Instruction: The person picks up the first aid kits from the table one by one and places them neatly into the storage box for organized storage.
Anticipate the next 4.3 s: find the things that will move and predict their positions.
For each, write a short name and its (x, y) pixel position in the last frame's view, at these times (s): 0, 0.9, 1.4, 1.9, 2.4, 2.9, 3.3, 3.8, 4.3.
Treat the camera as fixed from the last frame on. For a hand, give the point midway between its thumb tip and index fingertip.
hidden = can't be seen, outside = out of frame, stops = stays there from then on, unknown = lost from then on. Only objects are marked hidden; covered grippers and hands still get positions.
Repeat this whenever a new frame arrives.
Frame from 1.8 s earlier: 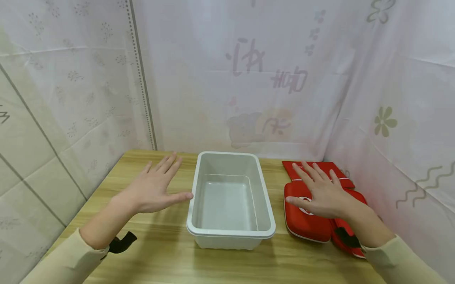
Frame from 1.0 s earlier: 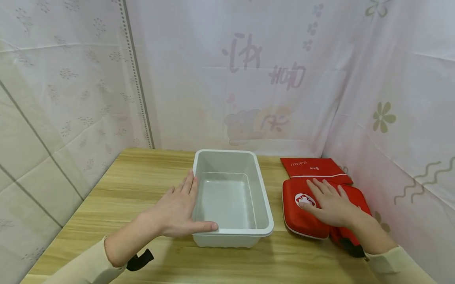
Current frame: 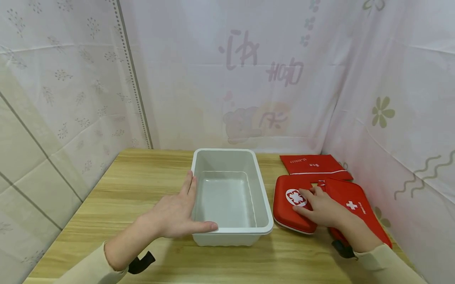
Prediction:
red hard first aid case with round emblem: (296, 204) (287, 209) (286, 214) (286, 213) (286, 212) (289, 212) (293, 207) (302, 196) (298, 185)
right hand: (305, 202) (295, 208) (295, 210) (298, 190) (295, 187) (295, 182) (299, 175) (310, 164) (304, 149)

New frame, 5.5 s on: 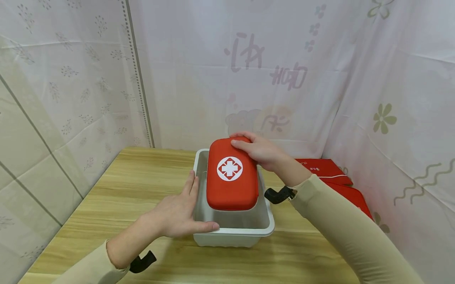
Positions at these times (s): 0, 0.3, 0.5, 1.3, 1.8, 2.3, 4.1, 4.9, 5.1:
red hard first aid case with round emblem: (232, 174) (226, 183) (223, 186) (216, 198) (225, 205) stops
red soft zip bag with white cross: (353, 207) (353, 207) (353, 207) (353, 207) (353, 207) (353, 207) (350, 218) (329, 220) (323, 220)
right hand: (238, 140) (228, 151) (226, 157) (228, 169) (235, 172) (248, 159) (365, 215) (346, 219) (339, 218)

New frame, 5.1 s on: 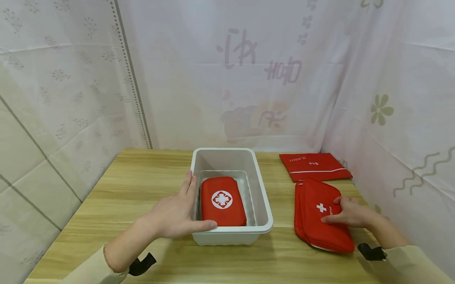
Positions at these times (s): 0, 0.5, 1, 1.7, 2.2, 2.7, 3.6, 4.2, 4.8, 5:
red soft zip bag with white cross: (321, 215) (308, 214) (299, 213) (298, 214) (298, 213) (298, 214) (298, 212) (300, 213) (302, 205) (303, 199)
right hand: (339, 213) (323, 211) (314, 210) (313, 209) (318, 194) (316, 187) (315, 180) (308, 183) (317, 172) (319, 167)

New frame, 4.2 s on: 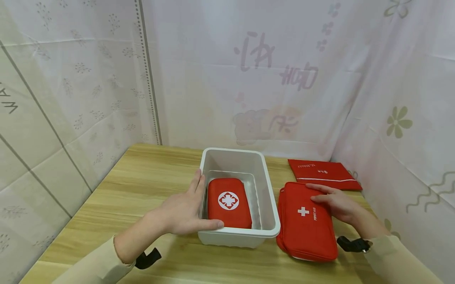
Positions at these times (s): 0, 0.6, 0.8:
red soft zip bag with white cross: (306, 220) (310, 212) (312, 207)
right hand: (315, 191) (325, 180) (327, 175)

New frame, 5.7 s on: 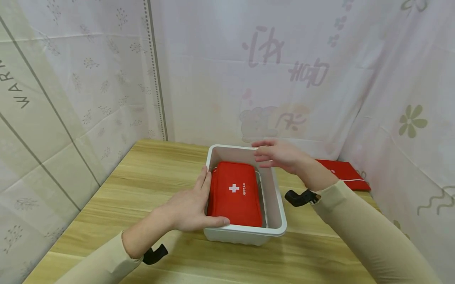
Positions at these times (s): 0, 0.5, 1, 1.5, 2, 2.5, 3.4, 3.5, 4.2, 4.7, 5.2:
flat red pouch with white zipper: (336, 173) (336, 173) (336, 173) (330, 173) (330, 173) (327, 181) (321, 203) (320, 204) (314, 214) (310, 219) (309, 219)
right hand: (262, 149) (307, 144) (327, 160) (328, 172) (321, 175) (322, 183) (317, 194) (316, 195) (317, 200) (314, 204) (328, 193)

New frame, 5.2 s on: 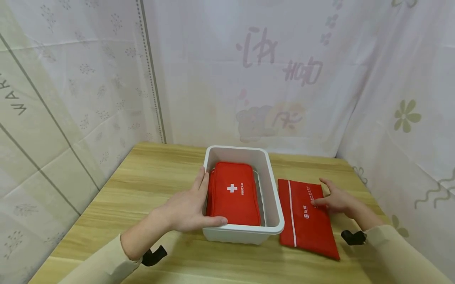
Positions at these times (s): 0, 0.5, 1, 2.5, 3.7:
flat red pouch with white zipper: (306, 216) (305, 216) (304, 205) (308, 174) (234, 188)
right hand: (326, 190) (317, 192) (321, 181) (331, 146) (249, 159)

